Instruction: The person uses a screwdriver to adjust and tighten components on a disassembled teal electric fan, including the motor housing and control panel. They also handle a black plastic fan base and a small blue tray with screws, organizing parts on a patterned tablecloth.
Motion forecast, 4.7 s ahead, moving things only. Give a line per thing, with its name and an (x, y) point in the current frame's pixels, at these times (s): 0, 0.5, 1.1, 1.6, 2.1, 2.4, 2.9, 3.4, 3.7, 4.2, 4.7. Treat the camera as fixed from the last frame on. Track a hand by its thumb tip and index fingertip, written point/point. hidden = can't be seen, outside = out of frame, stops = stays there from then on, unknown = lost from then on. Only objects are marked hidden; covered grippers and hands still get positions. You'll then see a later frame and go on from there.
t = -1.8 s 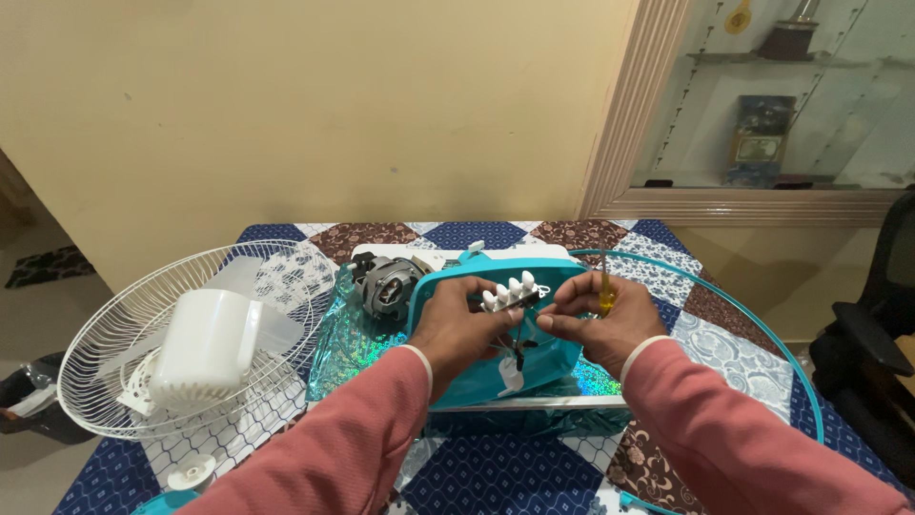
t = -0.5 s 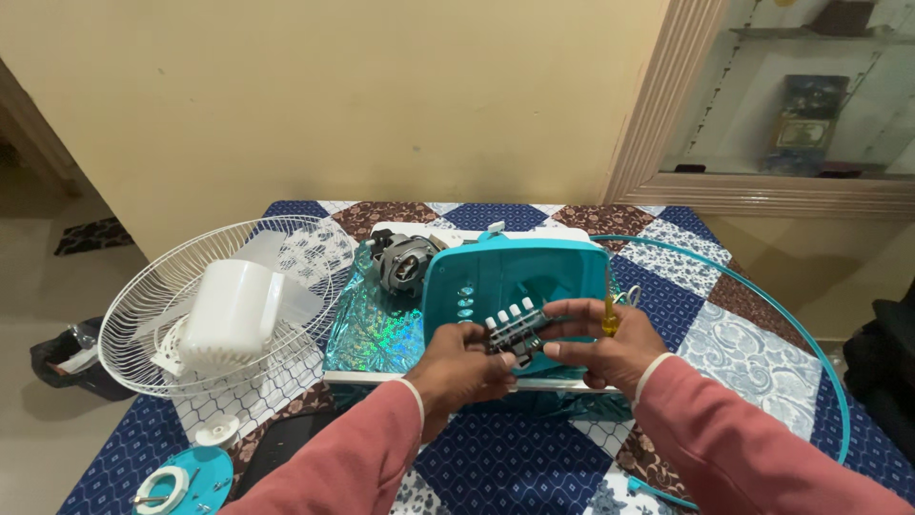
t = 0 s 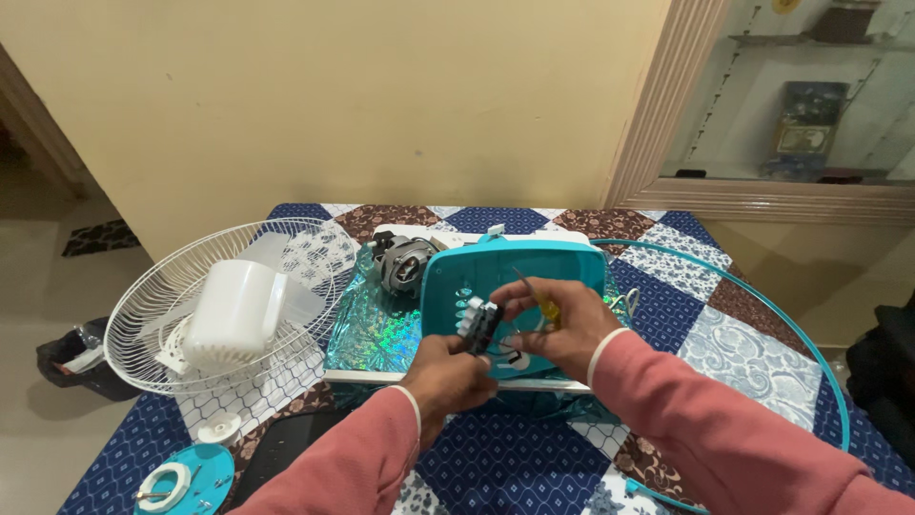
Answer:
yellow-handled screwdriver: (543, 303) (523, 293) (510, 283) (509, 280) (510, 281) (515, 281) (540, 298) (530, 304) (535, 304) (534, 303) (520, 300)
black switch block with white push buttons: (482, 325) (477, 326) (469, 310) (469, 311) (468, 311) (466, 307) (468, 309) stops
left hand: (487, 361)/(483, 356) (477, 338)/(480, 350) (473, 351)/(477, 343) (439, 295)/(401, 250) (449, 311)/(452, 268) (459, 311)/(460, 269) (451, 317)/(456, 276) (457, 321)/(458, 283) stops
right hand: (513, 344)/(495, 303) (495, 319)/(495, 306) (488, 297)/(489, 287) (490, 297)/(488, 289) (495, 292)/(489, 282) (495, 297)/(512, 266) (503, 324)/(518, 299) (501, 323)/(514, 300) (500, 325)/(517, 305) (504, 319)/(515, 300) (478, 321)/(511, 309)

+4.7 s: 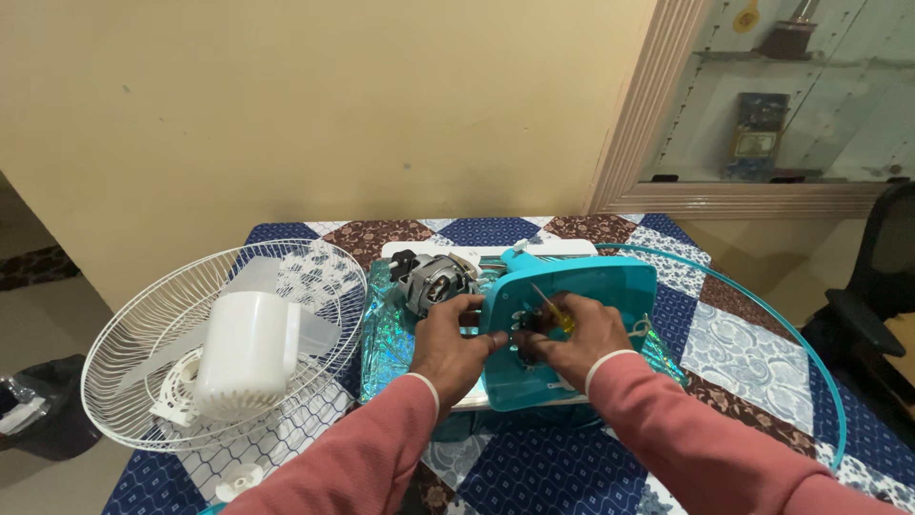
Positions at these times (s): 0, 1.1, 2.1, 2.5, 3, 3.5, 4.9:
yellow-handled screwdriver: (558, 315) (562, 310) (578, 318) (617, 288) (582, 302) (683, 335) (596, 355)
left hand: (502, 339)/(491, 303) (507, 340)/(492, 303) (493, 346)/(482, 309) (510, 288)/(472, 255) (577, 276)/(567, 283) (700, 282)/(688, 293) (594, 324)/(583, 325)
right hand: (518, 340)/(545, 323) (521, 336)/(546, 329) (536, 347)/(550, 322) (570, 309)/(569, 294) (571, 343)/(556, 312) (788, 367)/(738, 325) (595, 355)/(586, 332)

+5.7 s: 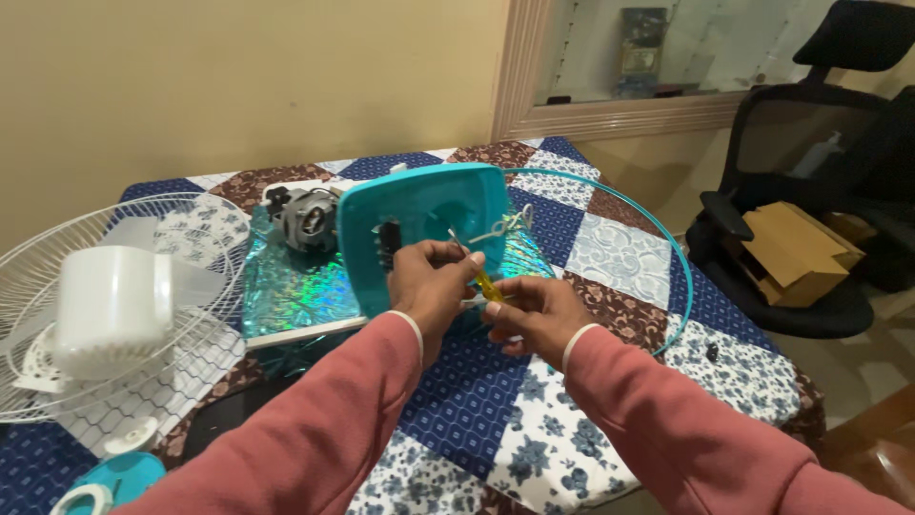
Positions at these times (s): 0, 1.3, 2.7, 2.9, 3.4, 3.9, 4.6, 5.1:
yellow-handled screwdriver: (482, 278) (544, 337) (371, 397) (368, 406) (347, 473) (301, 499) (271, 434) (253, 434)
left hand: (480, 255)/(468, 257) (527, 354)/(516, 347) (354, 424)/(370, 409) (353, 433)/(367, 418) (325, 514)/(337, 484) outside/(293, 511) (154, 470)/(173, 445) (109, 436)/(131, 420)
right hand: (490, 309)/(488, 296) (553, 367)/(536, 346) (381, 430)/(372, 413) (375, 440)/(366, 421) (357, 504)/(350, 473) outside/(309, 503) (260, 478)/(269, 448) (233, 480)/(250, 452)

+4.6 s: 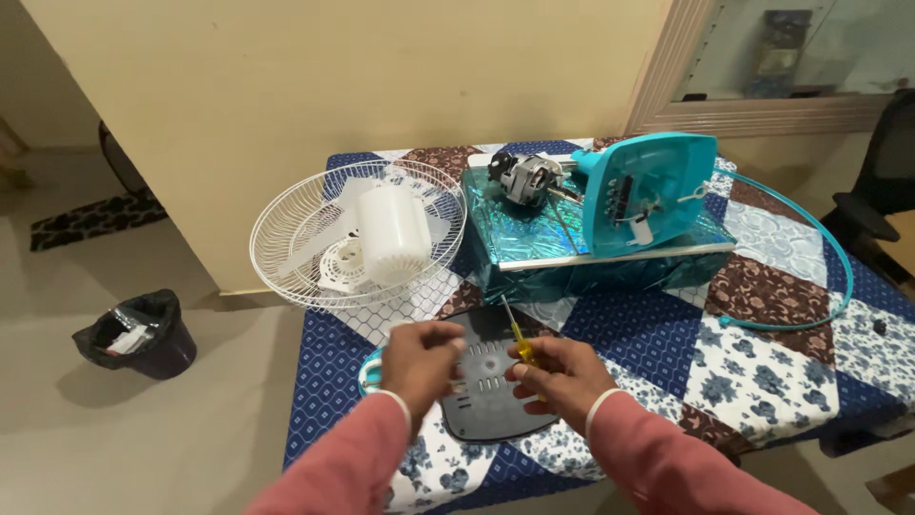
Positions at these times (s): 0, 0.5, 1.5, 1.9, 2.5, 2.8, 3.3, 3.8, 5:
yellow-handled screwdriver: (519, 339) (502, 339) (487, 366) (484, 380) (487, 385) (496, 395) (515, 399) (519, 401) (520, 406)
left hand: (459, 347)/(462, 334) (415, 324)/(421, 317) (399, 369)/(399, 367) (399, 386)/(400, 382) (426, 402)/(417, 403) (418, 382)/(422, 379) (412, 389)/(430, 383) (414, 388)/(426, 381) (413, 386)/(413, 380)
right hand: (519, 368)/(512, 353) (497, 369)/(494, 355) (481, 389)/(479, 371) (476, 405)/(475, 388) (478, 407)/(477, 390) (489, 419)/(488, 400) (507, 420)/(507, 403) (511, 421)/(512, 403) (513, 428)/(513, 409)

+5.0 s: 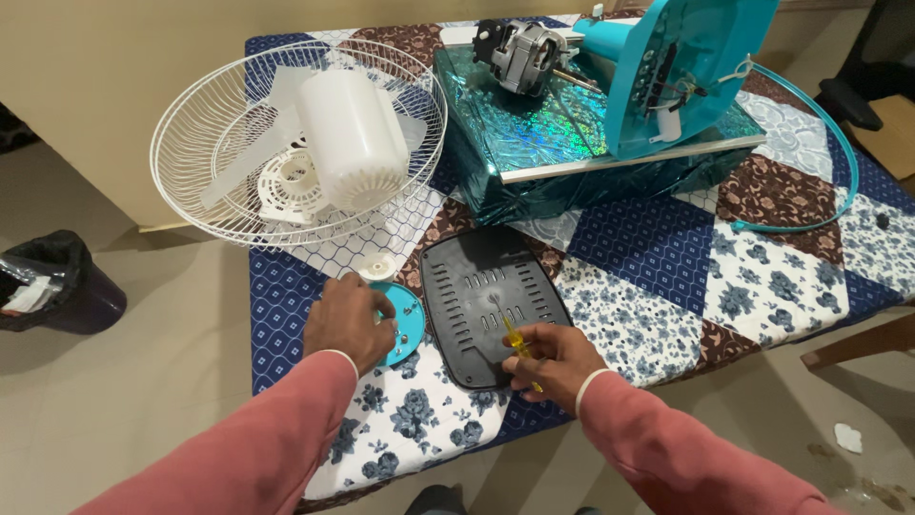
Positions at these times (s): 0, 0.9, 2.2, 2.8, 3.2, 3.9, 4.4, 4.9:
yellow-handled screwdriver: (515, 339) (501, 331) (456, 336) (458, 335) (460, 332) (460, 332) (464, 337) (444, 323)
left hand: (392, 328)/(391, 321) (383, 318)/(387, 317) (390, 320)/(390, 320) (391, 295)/(392, 295) (367, 266)/(370, 267) (389, 309)/(394, 317) (385, 322)/(403, 307) (371, 324)/(380, 312)
right hand: (510, 364)/(506, 342) (497, 357)/(495, 337) (461, 348)/(455, 332) (465, 349)/(459, 330) (467, 348)/(463, 330) (466, 348)/(463, 330) (471, 351)/(465, 332) (451, 335)/(448, 318)

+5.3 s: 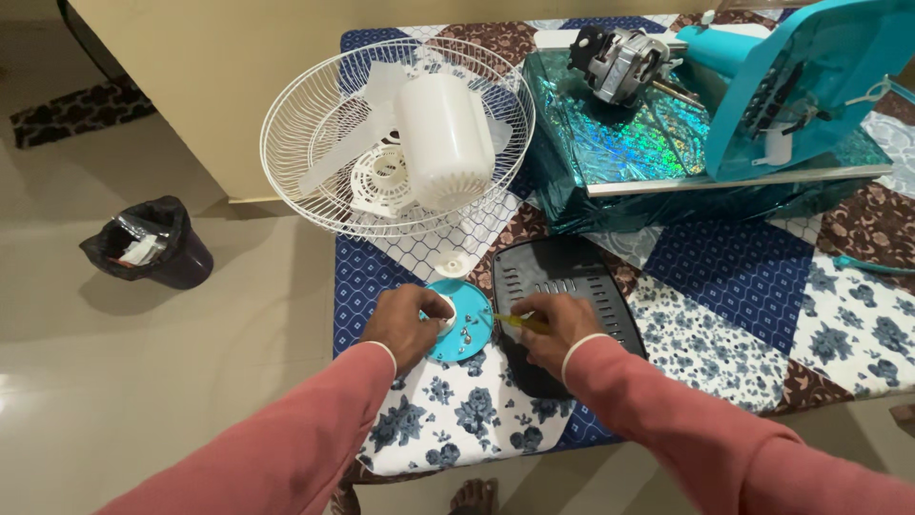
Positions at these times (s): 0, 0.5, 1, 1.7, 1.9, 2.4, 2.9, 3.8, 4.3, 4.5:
yellow-handled screwdriver: (515, 320) (512, 326) (519, 331) (540, 358) (528, 349) (528, 344) (522, 340) (522, 332) (506, 331) (515, 332)
left hand: (435, 324)/(448, 312) (437, 328)/(450, 317) (441, 328)/(450, 320) (444, 341)/(448, 332) (443, 335)/(450, 328) (450, 321)/(454, 312) (459, 326)/(460, 314) (452, 310)/(457, 306) (459, 345)/(446, 334) (457, 358)/(461, 343)
right hand: (523, 332)/(513, 311) (523, 336)/(507, 314) (534, 344)/(519, 323) (553, 370)/(543, 348) (537, 359)/(528, 338) (532, 355)/(526, 335) (529, 352)/(523, 333) (527, 345)/(519, 323) stops

